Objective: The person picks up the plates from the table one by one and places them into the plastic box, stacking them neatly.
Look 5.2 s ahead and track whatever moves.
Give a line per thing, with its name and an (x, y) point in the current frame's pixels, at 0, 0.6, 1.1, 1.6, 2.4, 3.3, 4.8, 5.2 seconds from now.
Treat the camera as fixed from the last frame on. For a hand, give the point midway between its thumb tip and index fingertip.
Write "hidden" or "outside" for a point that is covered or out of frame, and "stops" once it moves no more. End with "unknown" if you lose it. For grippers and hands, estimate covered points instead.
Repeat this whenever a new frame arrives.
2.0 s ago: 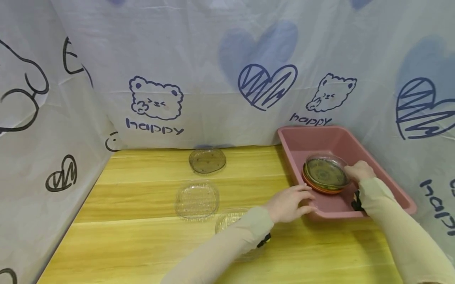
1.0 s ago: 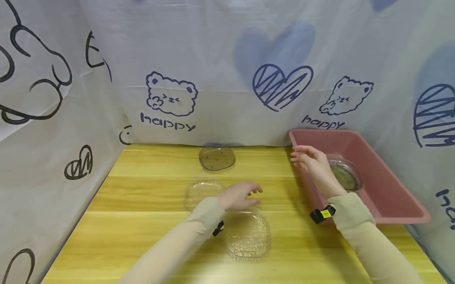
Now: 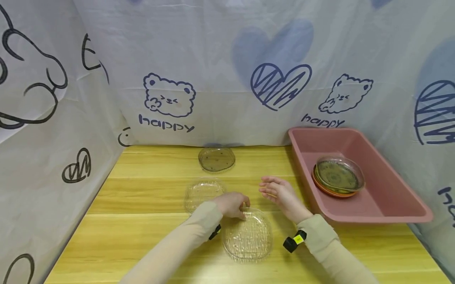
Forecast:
clear plastic plate: (247, 234) (248, 233) (251, 227) (252, 220) (247, 201) (249, 183) (256, 182) (261, 180)
left hand: (245, 210) (245, 206) (246, 203) (245, 196) (236, 180) (229, 171) (236, 171) (236, 170)
right hand: (260, 180) (262, 184) (263, 185) (263, 184) (264, 182) (262, 177) (270, 178) (275, 177)

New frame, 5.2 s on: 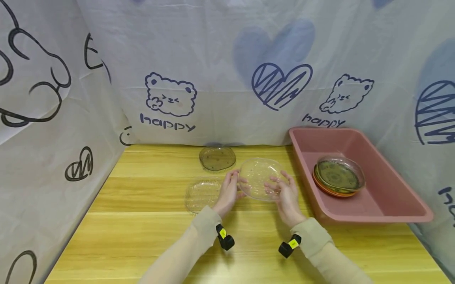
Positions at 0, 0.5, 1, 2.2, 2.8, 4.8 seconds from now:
clear plastic plate: (262, 179) (274, 176) (293, 167) (337, 160) (344, 163) (339, 172)
left hand: (237, 169) (244, 169) (262, 170) (310, 187) (318, 200) (318, 202)
right hand: (275, 176) (287, 171) (306, 165) (345, 158) (354, 161) (359, 165)

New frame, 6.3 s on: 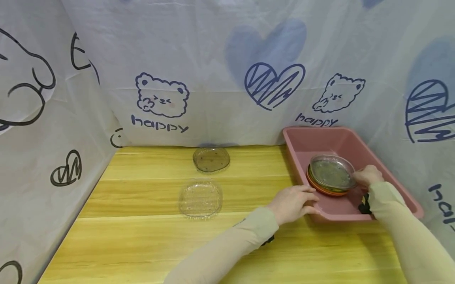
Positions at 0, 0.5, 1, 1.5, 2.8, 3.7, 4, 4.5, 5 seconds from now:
left hand: (313, 202) (307, 195) (274, 180) (239, 170) (189, 176) (191, 187) stops
right hand: (348, 177) (338, 159) (311, 146) (275, 147) (239, 177) (232, 184) stops

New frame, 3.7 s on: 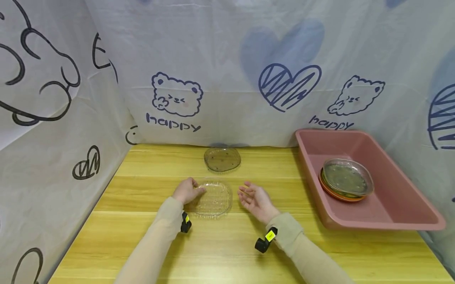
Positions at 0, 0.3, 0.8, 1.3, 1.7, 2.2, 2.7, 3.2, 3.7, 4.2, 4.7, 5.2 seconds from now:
clear plastic plate: (212, 199) (212, 198) (213, 200) (213, 200) (215, 200) (224, 198) (239, 191) (250, 188) (253, 186) (257, 184) (259, 181) (263, 180)
left hand: (201, 186) (201, 187) (199, 188) (200, 188) (203, 186) (211, 182) (227, 174) (237, 173) (235, 170) (240, 169) stops
right hand: (243, 184) (241, 184) (239, 185) (241, 185) (248, 183) (258, 183) (265, 183) (269, 180) (266, 178) (264, 181) (268, 179) (272, 177)

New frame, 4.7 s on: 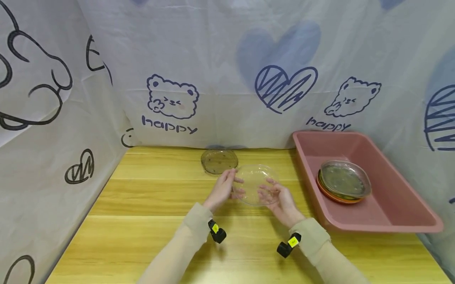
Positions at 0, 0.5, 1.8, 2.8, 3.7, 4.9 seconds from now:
clear plastic plate: (255, 185) (260, 183) (290, 171) (329, 162) (351, 161) (348, 173)
left hand: (235, 168) (236, 169) (254, 170) (292, 181) (329, 209) (328, 213)
right hand: (265, 182) (269, 180) (297, 170) (334, 160) (357, 161) (362, 170)

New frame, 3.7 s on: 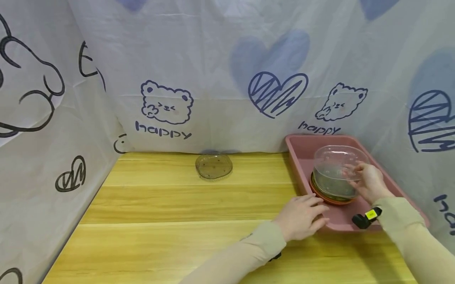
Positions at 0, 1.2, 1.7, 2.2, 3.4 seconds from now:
clear plastic plate: (341, 163) (339, 175) stops
right hand: (348, 163) (352, 171) (349, 171) (350, 171) (353, 168)

